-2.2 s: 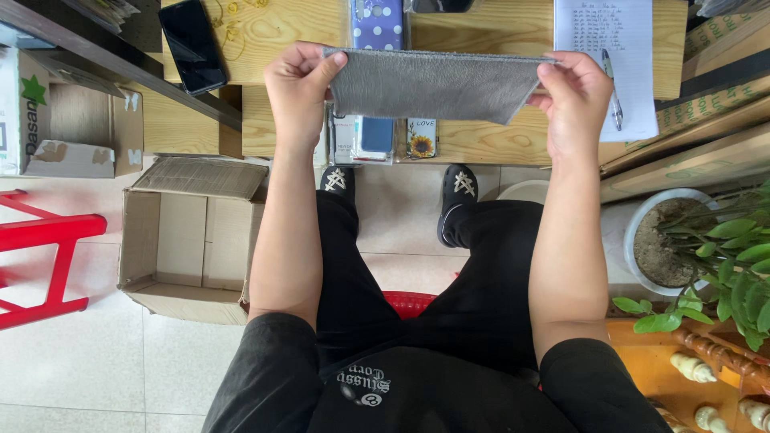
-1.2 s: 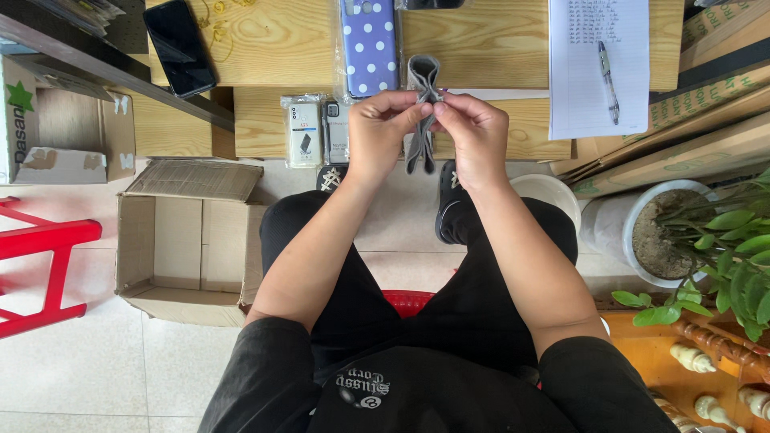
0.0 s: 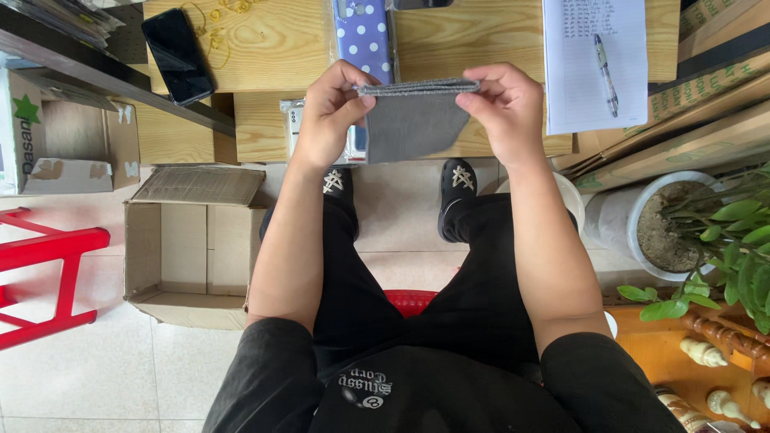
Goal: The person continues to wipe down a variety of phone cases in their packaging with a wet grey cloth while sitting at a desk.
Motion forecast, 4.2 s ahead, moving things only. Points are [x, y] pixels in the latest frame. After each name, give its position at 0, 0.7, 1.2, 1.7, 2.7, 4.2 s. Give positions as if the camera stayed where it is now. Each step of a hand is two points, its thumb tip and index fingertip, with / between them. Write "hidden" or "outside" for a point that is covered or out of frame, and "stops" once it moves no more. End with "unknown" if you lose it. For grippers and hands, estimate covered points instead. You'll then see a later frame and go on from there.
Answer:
grey cloth: [415, 118] [418, 149] [408, 85] [430, 129] [518, 70] [574, 7]
left hand: [373, 102]/[365, 99] [422, 133]/[412, 139] [428, 120]/[416, 114] [390, 93]/[391, 104] [413, 140]/[415, 156] [419, 209]/[399, 192]
right hand: [457, 101]/[466, 82] [434, 137]/[443, 104] [442, 96]/[414, 105] [453, 110]/[419, 105] [566, 51]/[546, 40] [616, 22]/outside

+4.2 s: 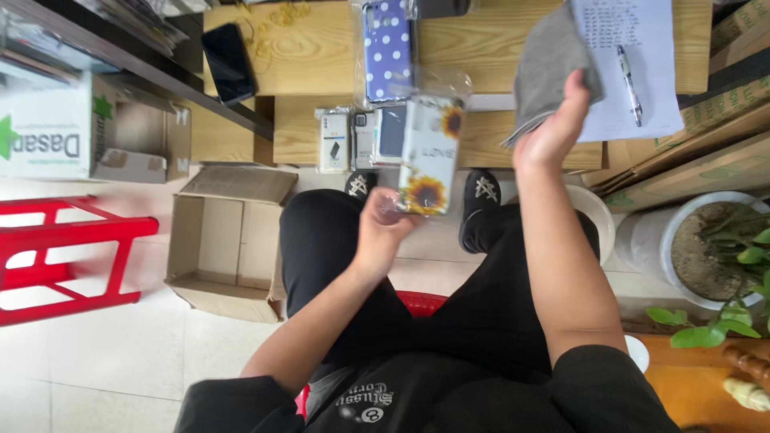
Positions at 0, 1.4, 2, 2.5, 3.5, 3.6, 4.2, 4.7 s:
grey cloth: [549, 70] [406, 125] [447, 135] [417, 121] [438, 142] [436, 114] [426, 135] [439, 127]
sunflower phone case in clear bag: [430, 154] [404, 95] [375, 106] [412, 100] [366, 104] [402, 132] [414, 145] [424, 156]
left hand: [419, 227]/[402, 209] [362, 115]/[402, 99] [368, 122]/[351, 64] [378, 139]/[412, 121] [360, 121]/[342, 66] [395, 137]/[387, 87] [434, 167]/[440, 157] [418, 165]/[432, 134]
right hand: [579, 81]/[573, 61] [375, 185]/[369, 142] [479, 147]/[463, 132] [390, 181]/[387, 131] [462, 150]/[437, 135] [429, 175]/[418, 122] [384, 185]/[379, 145] [454, 121]/[446, 103]

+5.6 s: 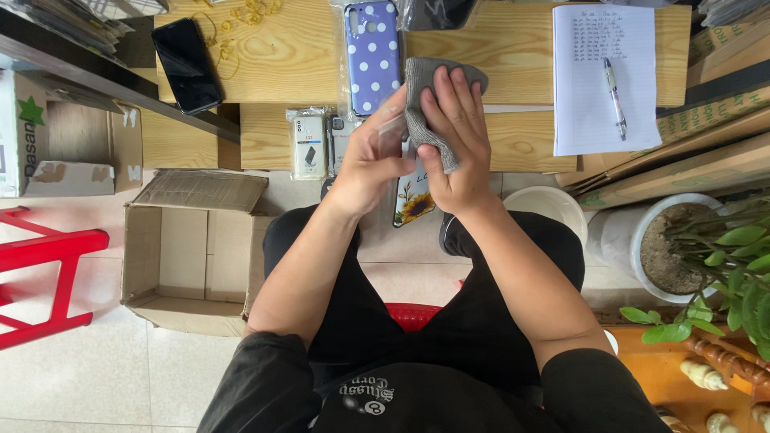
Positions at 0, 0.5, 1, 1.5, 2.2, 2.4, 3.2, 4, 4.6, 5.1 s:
grey cloth: [433, 102] [437, 104] [469, 93] [417, 105] [416, 113] [402, 121] [470, 106] [448, 119] [405, 121] [380, 166]
sunflower phone case in clear bag: [413, 183] [418, 199] [432, 173] [409, 213] [415, 64] [399, 71] [415, 96] [376, 75] [415, 70] [345, 71]
left hand: [417, 172]/[411, 91] [371, 145]/[419, 102] [418, 158]/[438, 100] [370, 102]/[413, 76] [365, 116]/[407, 89] [364, 115]/[393, 101] [395, 123]/[393, 76] [345, 90]/[329, 47] [343, 100]/[391, 55] [322, 77]/[274, 16]
right hand: [428, 150]/[424, 100] [409, 154]/[408, 99] [473, 107]/[462, 75] [391, 171]/[382, 103] [393, 170]/[386, 114] [383, 181]/[371, 127] [502, 125]/[495, 98] [462, 105]/[451, 119] [387, 191]/[365, 137] [377, 214]/[356, 195]

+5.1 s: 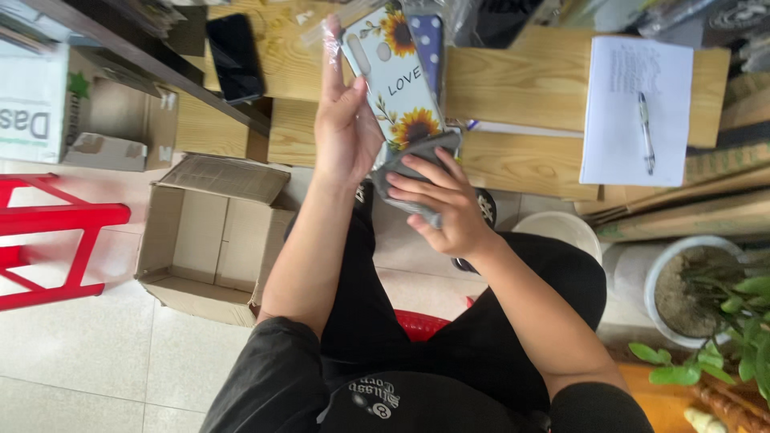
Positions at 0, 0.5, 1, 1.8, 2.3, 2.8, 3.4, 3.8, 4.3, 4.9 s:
grey cloth: [415, 174] [500, 113] [433, 157] [464, 158] [437, 167] [440, 161] [504, 123] [545, 103] [501, 121] [484, 128]
sunflower phone case in clear bag: [392, 82] [451, 191] [435, 101] [395, 83] [403, 65] [396, 96] [454, 219] [476, 184] [432, 120] [446, 117]
left hand: [372, 85]/[331, 25] [459, 180]/[472, 98] [410, 121]/[405, 52] [358, 90]/[341, 41] [379, 95]/[367, 98] [381, 108]/[409, 80] [453, 157]/[495, 148] [481, 196]/[498, 183] [432, 134]/[437, 111] [446, 146]/[456, 121]
right hand: [408, 220]/[388, 200] [488, 188]/[473, 118] [409, 219]/[390, 173] [518, 139]/[473, 129] [461, 139]/[450, 160] [402, 217]/[404, 178] [451, 171]/[475, 121] [549, 127]/[546, 79] [515, 147]/[506, 96] [488, 127]/[469, 109]

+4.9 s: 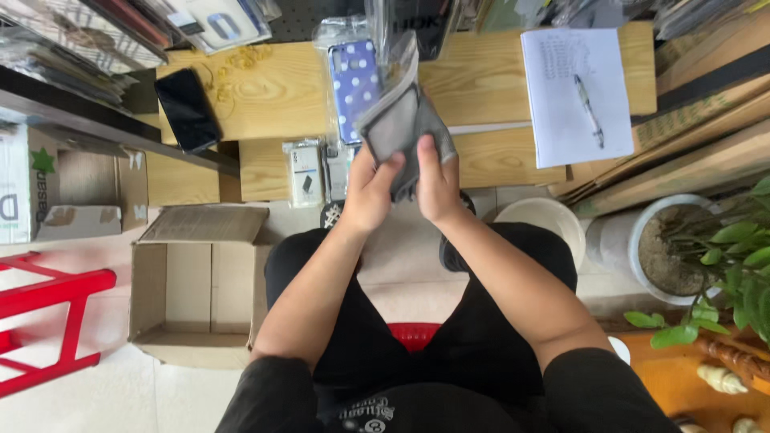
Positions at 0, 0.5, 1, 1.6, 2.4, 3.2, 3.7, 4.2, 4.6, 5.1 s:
grey cloth: [427, 135] [441, 124] [428, 125] [420, 151] [366, 173] [426, 113] [381, 170] [418, 129] [454, 125] [417, 153]
sunflower phone case in clear bag: [392, 130] [365, 127] [393, 146] [343, 116] [353, 123] [410, 197] [321, 143] [397, 193] stops
left hand: [398, 157]/[402, 132] [373, 136]/[337, 91] [406, 167]/[399, 128] [313, 110]/[309, 73] [300, 127]/[367, 115] [412, 189]/[424, 158] [295, 125]/[322, 87] [396, 179]/[399, 147] [408, 175]/[412, 129] [417, 189]/[432, 171]
right hand: [429, 134]/[410, 119] [448, 125]/[448, 125] [421, 143]/[440, 91] [422, 120]/[425, 144] [352, 245]/[334, 195] [442, 148]/[434, 94] [374, 209]/[370, 165] [420, 163]/[424, 113] [429, 179]/[430, 123] [383, 217]/[366, 171]

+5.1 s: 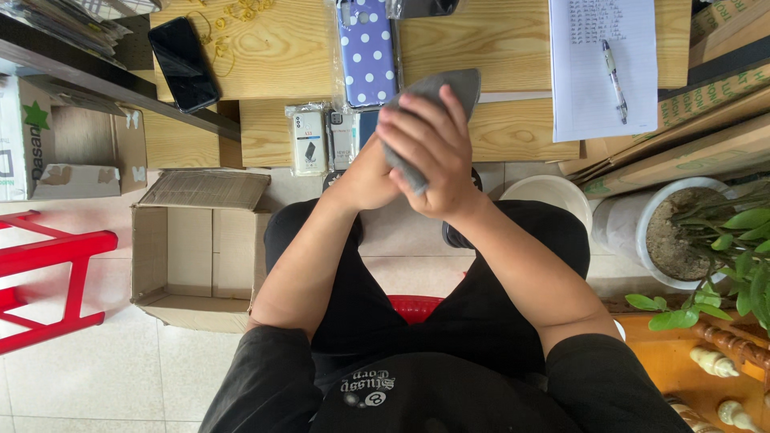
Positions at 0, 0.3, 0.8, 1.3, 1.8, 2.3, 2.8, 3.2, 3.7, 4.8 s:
grey cloth: [431, 114] [436, 112] [461, 94] [424, 103] [421, 107] [442, 102] [447, 96] [448, 91] [474, 79] [398, 122]
sunflower phone case in clear bag: [410, 159] [411, 162] [412, 167] [399, 203] [400, 202] [399, 171] [392, 158] [412, 177] [393, 160] [388, 74]
left hand: [427, 155]/[445, 136] [422, 162]/[430, 162] [419, 166]/[446, 109] [414, 159]/[425, 124] [385, 144]/[407, 104] [402, 158]/[398, 77] [383, 158]/[378, 54] [404, 178]/[426, 79] [384, 113]/[394, 55] [339, 82]/[390, 73]
right hand: [391, 183]/[374, 132] [415, 168]/[391, 120] [471, 94]/[453, 70] [400, 174]/[378, 113] [385, 181]/[372, 117] [439, 129]/[435, 84] [443, 144]/[442, 90] [449, 110]/[447, 56] [475, 103]/[471, 56] [364, 186]/[351, 132]

